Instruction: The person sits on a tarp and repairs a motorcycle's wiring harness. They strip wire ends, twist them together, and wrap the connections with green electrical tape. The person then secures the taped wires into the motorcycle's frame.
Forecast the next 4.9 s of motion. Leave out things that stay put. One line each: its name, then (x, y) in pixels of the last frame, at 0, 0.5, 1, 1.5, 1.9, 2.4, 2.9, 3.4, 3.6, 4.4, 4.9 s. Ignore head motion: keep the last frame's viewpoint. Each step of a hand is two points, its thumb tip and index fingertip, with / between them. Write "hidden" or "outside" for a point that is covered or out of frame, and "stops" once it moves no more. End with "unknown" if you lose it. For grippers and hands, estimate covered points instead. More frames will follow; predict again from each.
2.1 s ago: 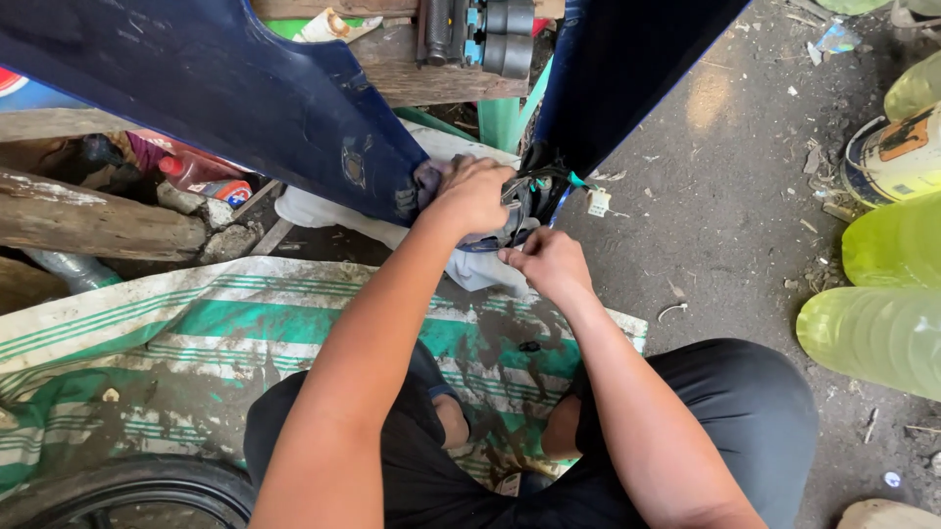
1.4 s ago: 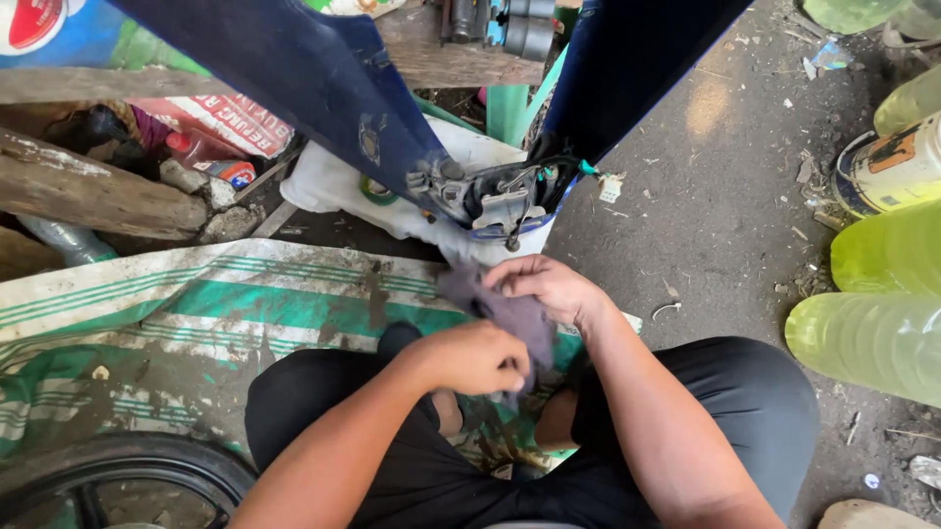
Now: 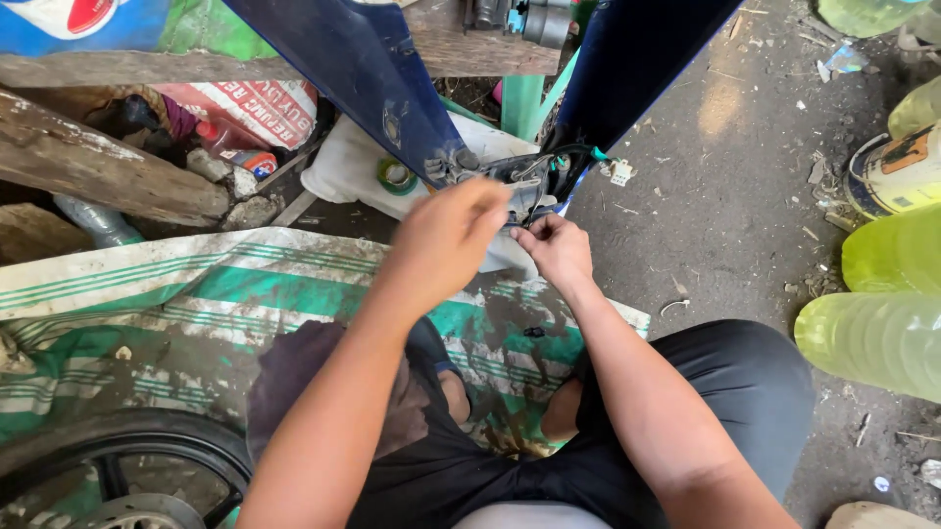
wiring harness with amber bulb and white connector: (556, 153) (562, 156) (569, 153) (566, 159) (563, 154) (560, 158) (559, 163) (559, 154) (560, 158) (534, 173) (536, 175)
left hand: (498, 219)/(505, 201) (541, 163)/(545, 157) (534, 153)/(548, 155) (535, 150)/(544, 149) (532, 137)/(544, 134) (533, 136)/(538, 136) (535, 145)/(536, 138) (521, 131)/(526, 130) (529, 120)/(536, 113) (490, 245)/(492, 215) (494, 255)/(502, 244)
right hand: (514, 237)/(527, 240) (527, 234)/(529, 234) (560, 198)/(549, 205) (546, 213)/(555, 208) (521, 231)/(523, 212) (519, 236)/(535, 210) (525, 229)/(538, 214) (520, 236)/(548, 201) (521, 234)/(550, 198) (517, 226)/(506, 217) (516, 233)/(515, 207)

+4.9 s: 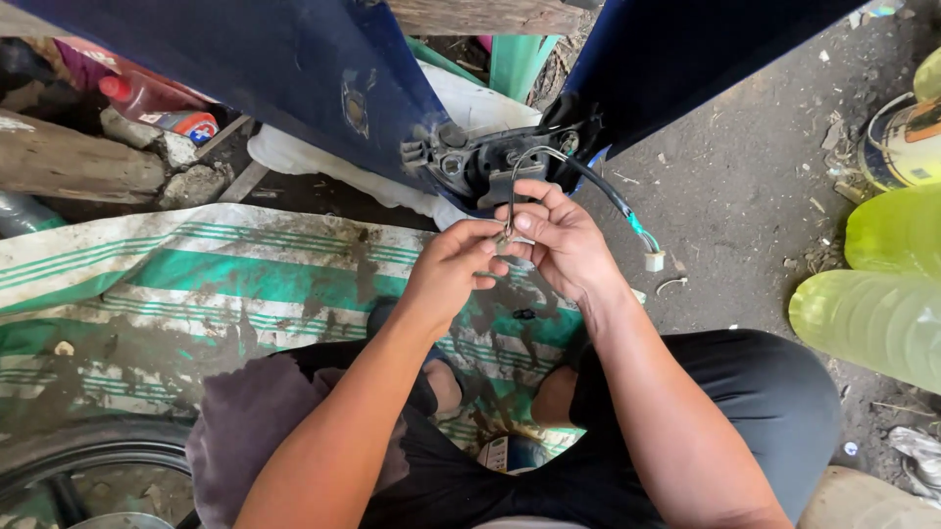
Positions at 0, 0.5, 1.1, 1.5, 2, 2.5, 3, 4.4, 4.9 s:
left hand: (493, 244)/(501, 228) (491, 251)/(510, 235) (501, 255)/(518, 232) (498, 249)/(519, 228) (510, 250)/(524, 226) (512, 253)/(522, 228) (508, 242)/(519, 221) (521, 248)/(513, 233) (526, 252)/(514, 230)
right hand: (519, 219)/(517, 185) (524, 224)/(522, 190) (533, 222)/(532, 187) (535, 223)/(532, 190) (537, 221)/(535, 189) (531, 227)/(531, 194) (536, 225)/(541, 199) stops

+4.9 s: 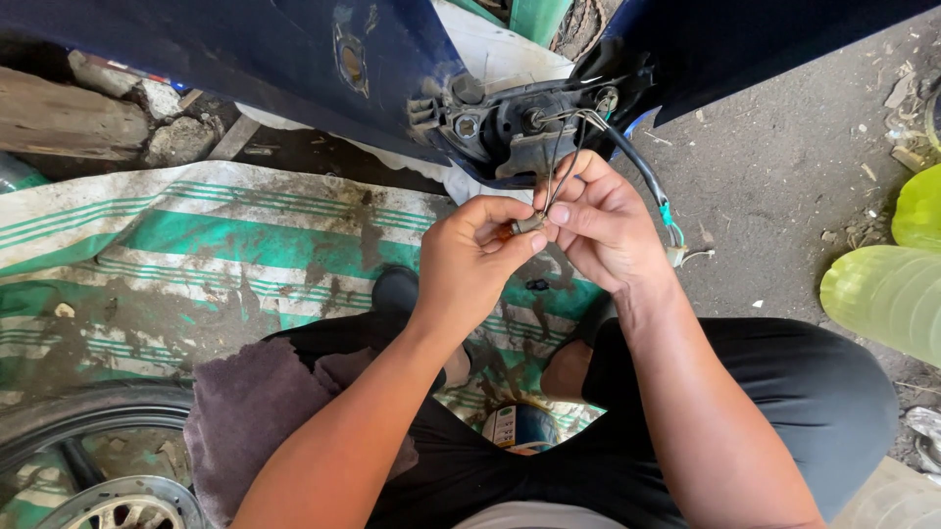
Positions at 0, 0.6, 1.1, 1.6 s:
left hand: (541, 239)/(528, 213) (536, 232)/(534, 219) (527, 228)/(535, 226) (524, 230)/(531, 231)

